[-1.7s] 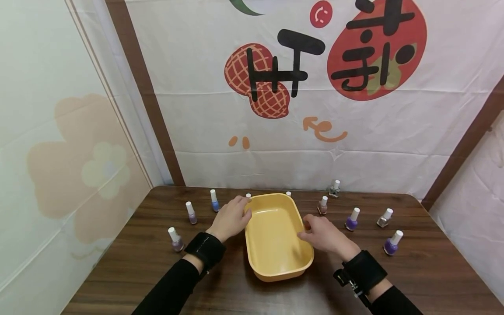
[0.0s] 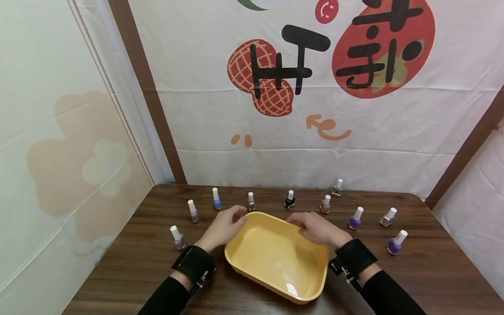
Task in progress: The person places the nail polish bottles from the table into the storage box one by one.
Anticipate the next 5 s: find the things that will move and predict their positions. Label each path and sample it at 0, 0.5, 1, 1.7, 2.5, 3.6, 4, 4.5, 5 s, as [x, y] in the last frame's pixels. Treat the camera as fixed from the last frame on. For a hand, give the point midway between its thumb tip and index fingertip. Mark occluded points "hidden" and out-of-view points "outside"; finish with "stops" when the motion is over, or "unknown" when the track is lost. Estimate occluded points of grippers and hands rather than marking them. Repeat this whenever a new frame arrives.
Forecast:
left hand: [237, 213] [227, 222] stops
right hand: [283, 225] [272, 226] [271, 226] [271, 224] [327, 193] [348, 210] stops

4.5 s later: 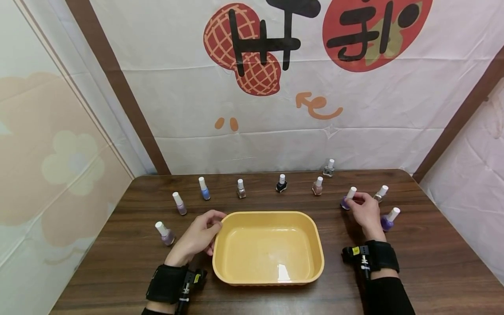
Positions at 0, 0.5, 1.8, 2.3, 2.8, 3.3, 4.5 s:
purple nail polish bottle with white cap: [348, 199] [348, 199] [345, 189] [337, 188] [324, 185] [305, 186] [244, 205]
right hand: [339, 196] [338, 197] [337, 186] [328, 186] [315, 184] [296, 186] [237, 206]

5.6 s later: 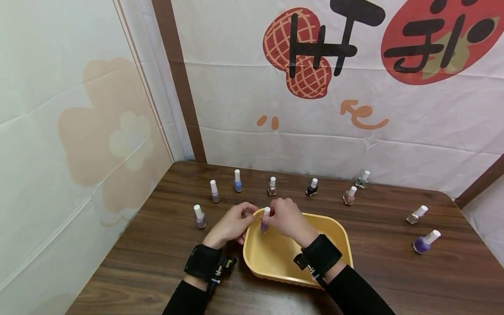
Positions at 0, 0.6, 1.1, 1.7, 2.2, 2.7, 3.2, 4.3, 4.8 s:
right hand: [257, 220] [255, 222] [256, 224] [255, 225] [260, 222] [268, 208] [298, 192] [345, 187] [341, 192]

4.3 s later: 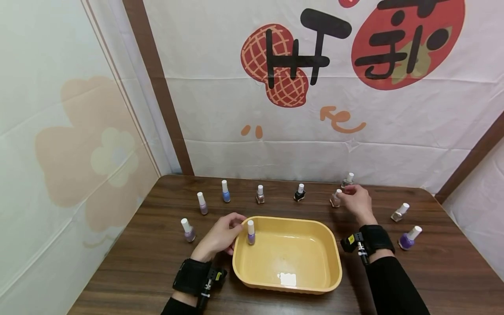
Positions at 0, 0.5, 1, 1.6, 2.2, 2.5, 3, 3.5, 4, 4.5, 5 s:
pink nail polish bottle with white cap: [336, 199] [336, 199] [336, 200] [336, 199] [336, 199] [336, 199] [335, 198] [335, 196] [335, 190] [332, 183] [325, 178]
right hand: [330, 190] [327, 195] [326, 195] [326, 196] [326, 196] [326, 196] [326, 194] [326, 192] [324, 188] [323, 181] [315, 176]

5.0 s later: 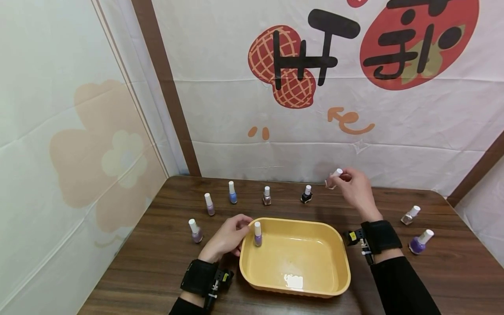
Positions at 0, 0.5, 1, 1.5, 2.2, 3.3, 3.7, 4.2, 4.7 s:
pink nail polish bottle with white cap: [333, 179] [319, 180] [303, 189] [289, 204] [282, 220] [277, 235] stops
right hand: [323, 177] [308, 180] [293, 189] [278, 202] [270, 222] [268, 237] stops

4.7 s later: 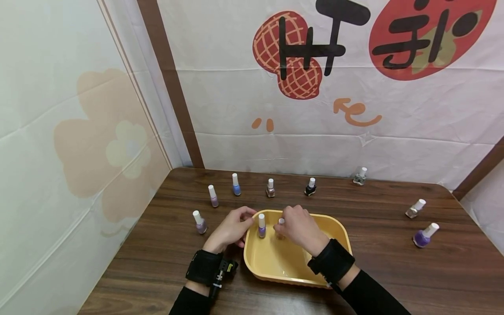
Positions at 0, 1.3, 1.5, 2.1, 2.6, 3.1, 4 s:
right hand: [270, 228] [316, 196] [331, 195] [407, 200] [418, 223] [414, 233] [414, 234]

